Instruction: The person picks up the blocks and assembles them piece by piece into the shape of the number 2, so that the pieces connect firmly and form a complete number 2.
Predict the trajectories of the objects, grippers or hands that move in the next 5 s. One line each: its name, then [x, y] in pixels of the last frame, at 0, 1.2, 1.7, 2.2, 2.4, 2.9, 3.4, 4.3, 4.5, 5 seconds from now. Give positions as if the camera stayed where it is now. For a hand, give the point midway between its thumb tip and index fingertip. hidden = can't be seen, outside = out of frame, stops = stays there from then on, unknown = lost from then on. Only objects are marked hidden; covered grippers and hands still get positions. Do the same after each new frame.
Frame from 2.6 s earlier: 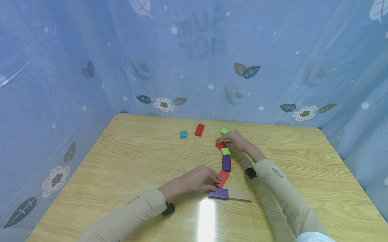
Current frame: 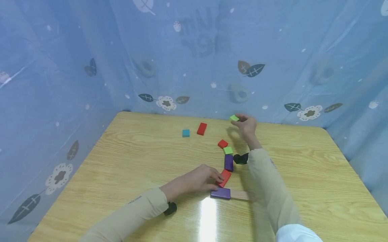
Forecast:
lime green square block: [234, 118] [211, 135] [212, 137] [213, 140] stops
right hand: [235, 118] [211, 135] [211, 138] [213, 141] [212, 141] [214, 140] [213, 140] [208, 122] [205, 124] [206, 129]

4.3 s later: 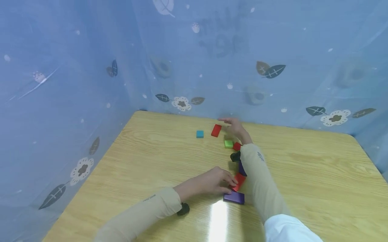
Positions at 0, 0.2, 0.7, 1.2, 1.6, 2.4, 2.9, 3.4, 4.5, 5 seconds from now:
red rectangular block: [216, 130] [216, 130] [216, 131] [220, 124] [219, 127] [216, 148] stops
right hand: [223, 123] [219, 126] [221, 131] [225, 125] [222, 128] [220, 149] [219, 149] [220, 147] [251, 193] [250, 202]

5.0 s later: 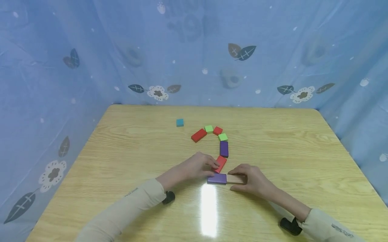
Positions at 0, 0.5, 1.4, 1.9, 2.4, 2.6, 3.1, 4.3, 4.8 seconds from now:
blue square block: [180, 122] [180, 122] [180, 122] [180, 122] [180, 122] [180, 122] [180, 122] [178, 119] [182, 133]
right hand: [231, 183] [226, 183] [223, 183] stops

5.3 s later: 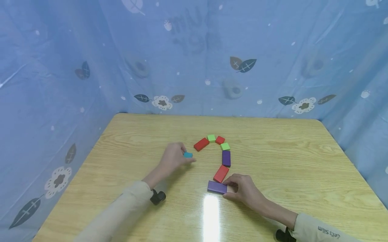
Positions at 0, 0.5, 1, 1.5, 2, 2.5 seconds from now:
left hand: [191, 159] [196, 158] [197, 157] [198, 156] [198, 156] [197, 152]

